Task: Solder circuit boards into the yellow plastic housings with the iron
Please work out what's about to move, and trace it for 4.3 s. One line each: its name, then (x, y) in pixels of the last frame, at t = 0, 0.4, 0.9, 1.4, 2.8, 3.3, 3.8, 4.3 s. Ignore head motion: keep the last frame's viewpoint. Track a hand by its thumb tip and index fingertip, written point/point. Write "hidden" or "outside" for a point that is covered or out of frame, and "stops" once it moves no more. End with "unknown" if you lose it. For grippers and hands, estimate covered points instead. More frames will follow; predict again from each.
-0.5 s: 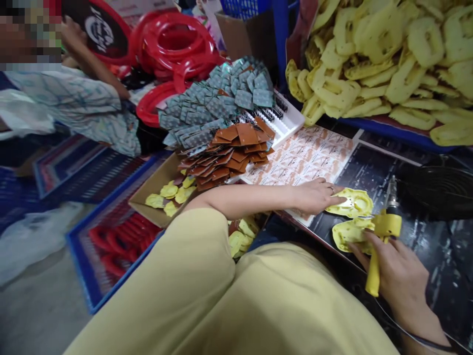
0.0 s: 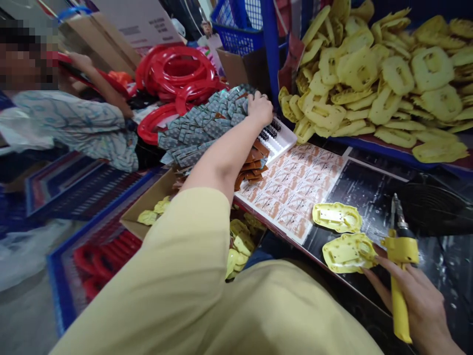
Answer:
yellow soldering iron: (400, 264) (384, 258) (412, 265) (386, 253) (438, 338) (426, 331) (438, 338) (435, 347)
yellow plastic housing: (337, 217) (337, 217) (337, 217) (345, 209) (349, 210) stops
yellow plastic housing: (349, 252) (347, 252) (342, 237) (345, 251) (346, 244) stops
green circuit board with wires: hidden (280, 121) hidden hidden (304, 207) (304, 207) (304, 206) hidden
left hand: (278, 113)/(270, 112) (282, 90)/(286, 96) (331, 226)/(333, 231) (328, 207)/(331, 208) (331, 232)/(332, 237) (332, 232)/(332, 237) (331, 231)/(331, 235) (333, 236)/(332, 238)
right hand: (370, 265)/(372, 252) (357, 261)/(358, 253) (364, 265)/(375, 256) (351, 273)/(359, 252) (404, 319)/(416, 324) (395, 314)/(411, 327) (411, 321)/(422, 325) (408, 332)/(418, 326)

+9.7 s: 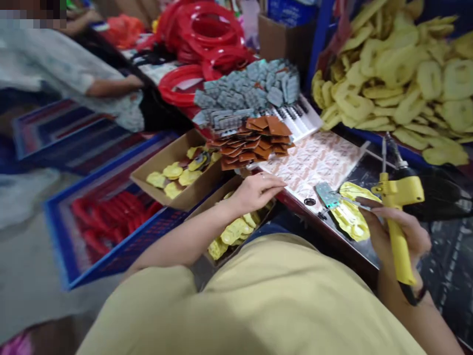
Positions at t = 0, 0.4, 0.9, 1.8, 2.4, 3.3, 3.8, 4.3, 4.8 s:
yellow soldering iron: hidden (410, 238) (472, 300) outside (461, 337) (468, 341) (457, 350) (437, 328) outside
green circuit board with wires: (327, 194) (336, 204) (336, 201) (336, 196) stops
green circuit board with wired buzzer: hidden (373, 223) (400, 259) (439, 307) (409, 289) (356, 255) stops
left hand: (279, 191)/(285, 194) (360, 224)/(367, 208) (365, 225)/(362, 220) (427, 250)/(436, 248) (390, 247)/(386, 237) (376, 237)/(376, 239) stops

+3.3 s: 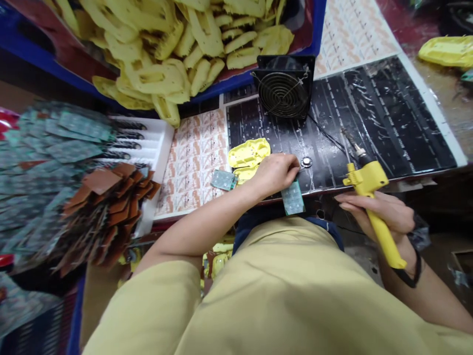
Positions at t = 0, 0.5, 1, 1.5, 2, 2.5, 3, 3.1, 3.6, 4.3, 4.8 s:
yellow soldering iron: (371, 199) (367, 217) (352, 211) (366, 208) (336, 188) (320, 197) (333, 202) (340, 211) (332, 208) (269, 132) (269, 131)
green circuit board with wired buzzer: (293, 198) (294, 197) (295, 196) (291, 199) (295, 194) (292, 197) (298, 188) (300, 191) (246, 192) hidden hidden
left hand: (291, 170)/(296, 170) (291, 168)/(295, 169) (292, 167)/(296, 168) (291, 168)/(294, 171) (293, 167)/(297, 166) (266, 172)/(275, 170) (290, 173)/(292, 174) (296, 162)/(292, 169) (252, 123)/(252, 138) (241, 158)/(245, 158) (247, 157)/(252, 160)
right hand: (336, 204)/(339, 198) (344, 212)/(356, 194) (331, 206)/(333, 207) (343, 201)/(370, 178) (308, 208)/(312, 194) (305, 202)/(298, 201) (312, 199)/(301, 202) (318, 201)/(307, 207) (292, 221)/(292, 220) (262, 149)/(257, 143) (261, 156)/(255, 148)

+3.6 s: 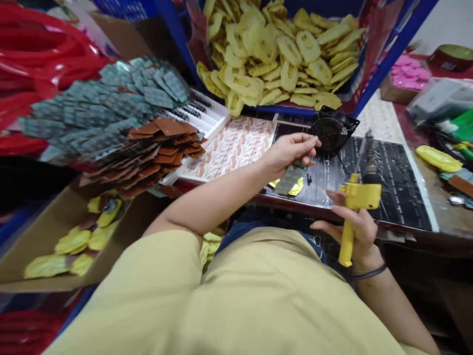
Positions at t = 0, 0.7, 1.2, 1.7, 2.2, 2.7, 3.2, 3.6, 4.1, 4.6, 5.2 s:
yellow soldering iron: (356, 205) (307, 151) (311, 149) (317, 168) (325, 190) (329, 187) (328, 191) (328, 189) (335, 188) stops
left hand: (319, 135)/(319, 142) (277, 160)/(280, 161) (282, 161)/(285, 165) (282, 165)/(281, 169) (281, 164)/(281, 168) (281, 164)/(282, 168) (281, 164)/(281, 169) (281, 163)/(282, 169) (281, 163)/(281, 169) (281, 158)/(283, 162) (282, 161)/(283, 165)
right hand: (314, 215)/(328, 203) (295, 160)/(293, 155) (296, 164)/(295, 156) unknown

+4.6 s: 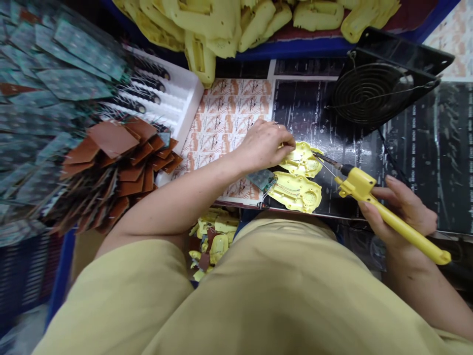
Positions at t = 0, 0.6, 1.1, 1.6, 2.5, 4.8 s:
yellow soldering iron: (375, 201) (375, 200) (364, 201) (371, 201) (382, 189) hidden
left hand: (290, 148)/(293, 152) (290, 154)/(293, 156) (292, 153)/(293, 160) (292, 154)/(294, 157) (292, 154)/(295, 158) (225, 251)/(224, 236)
right hand: (355, 202)/(376, 182) (355, 197)/(370, 188) (342, 198)/(355, 205) (344, 201)/(359, 207) (355, 198)/(389, 166) unknown

